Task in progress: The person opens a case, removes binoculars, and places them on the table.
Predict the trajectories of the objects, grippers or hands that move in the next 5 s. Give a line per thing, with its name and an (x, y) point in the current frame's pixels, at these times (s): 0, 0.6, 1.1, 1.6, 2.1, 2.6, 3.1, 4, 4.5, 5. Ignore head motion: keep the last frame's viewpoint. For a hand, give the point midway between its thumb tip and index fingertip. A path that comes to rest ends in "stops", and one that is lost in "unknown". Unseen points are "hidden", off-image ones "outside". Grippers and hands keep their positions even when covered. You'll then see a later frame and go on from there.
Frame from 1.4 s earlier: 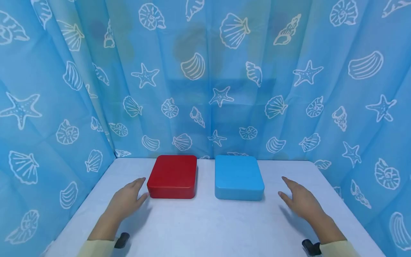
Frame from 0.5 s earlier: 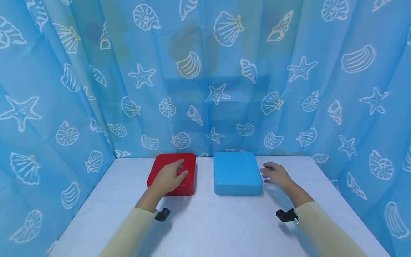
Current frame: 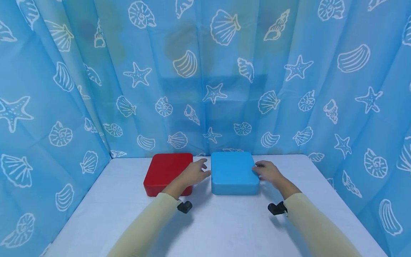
left hand: (212, 166) (216, 164) (215, 160) (215, 159) (216, 158) (217, 157) (217, 159) stops

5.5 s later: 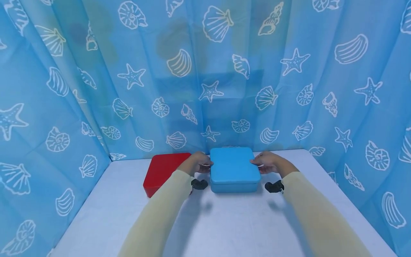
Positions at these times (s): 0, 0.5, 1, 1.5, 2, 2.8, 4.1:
light blue square lid: (234, 164) (234, 169) (235, 174) (236, 185) (237, 196) (239, 215) (242, 230)
left hand: (214, 160) (213, 164) (214, 169) (213, 177) (213, 188) (214, 205) (216, 220)
right hand: (253, 160) (254, 162) (256, 167) (258, 177) (261, 188) (265, 204) (268, 220)

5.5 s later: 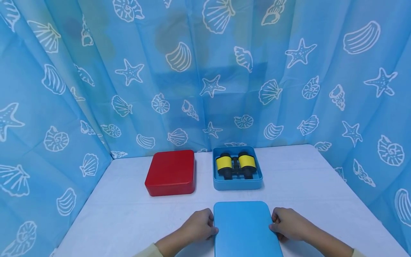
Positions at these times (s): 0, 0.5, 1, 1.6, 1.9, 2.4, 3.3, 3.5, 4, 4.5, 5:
yellow and black binoculars: (236, 164) (236, 164) (236, 164) (236, 164) (236, 164) (236, 166) (235, 164) (235, 164) (235, 164) (236, 161) (239, 155)
left hand: (219, 222) (217, 203) (220, 177) (224, 166) stops
right hand: (272, 222) (270, 207) (257, 187) (248, 166) (243, 165) (237, 164) (235, 164) (235, 164) (234, 163) (235, 160) (237, 155)

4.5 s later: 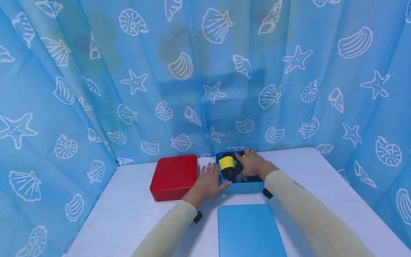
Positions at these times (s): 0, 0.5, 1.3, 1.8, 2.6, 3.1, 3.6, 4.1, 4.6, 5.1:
yellow and black binoculars: (238, 163) (239, 157) (258, 155) (274, 157) (286, 162) (291, 167) (294, 169) stops
right hand: (238, 164) (239, 158) (258, 156) (273, 157) (284, 164) (289, 168) (292, 169) (293, 170) (293, 168) (290, 165)

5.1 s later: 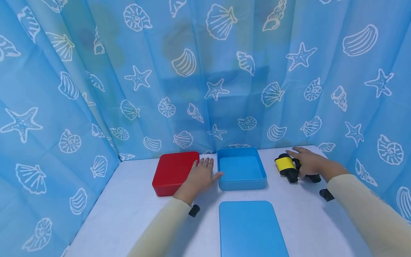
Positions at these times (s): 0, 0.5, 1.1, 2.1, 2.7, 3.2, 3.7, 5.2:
left hand: (219, 166) (193, 166) (169, 167) (164, 162) (166, 160) (168, 161) (171, 164) (174, 163)
right hand: (292, 163) (265, 158) (228, 157) (203, 160) (200, 158) (201, 161) stops

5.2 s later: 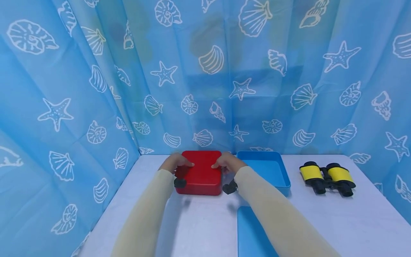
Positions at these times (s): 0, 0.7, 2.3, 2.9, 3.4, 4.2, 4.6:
red square lid: (200, 168) (199, 168) (199, 165) (198, 164) (197, 165) (196, 172) (191, 180)
left hand: (192, 162) (191, 163) (190, 161) (188, 158) (186, 158) (182, 165) (177, 171)
right hand: (219, 163) (219, 163) (219, 159) (219, 158) (219, 158) (220, 166) (217, 173)

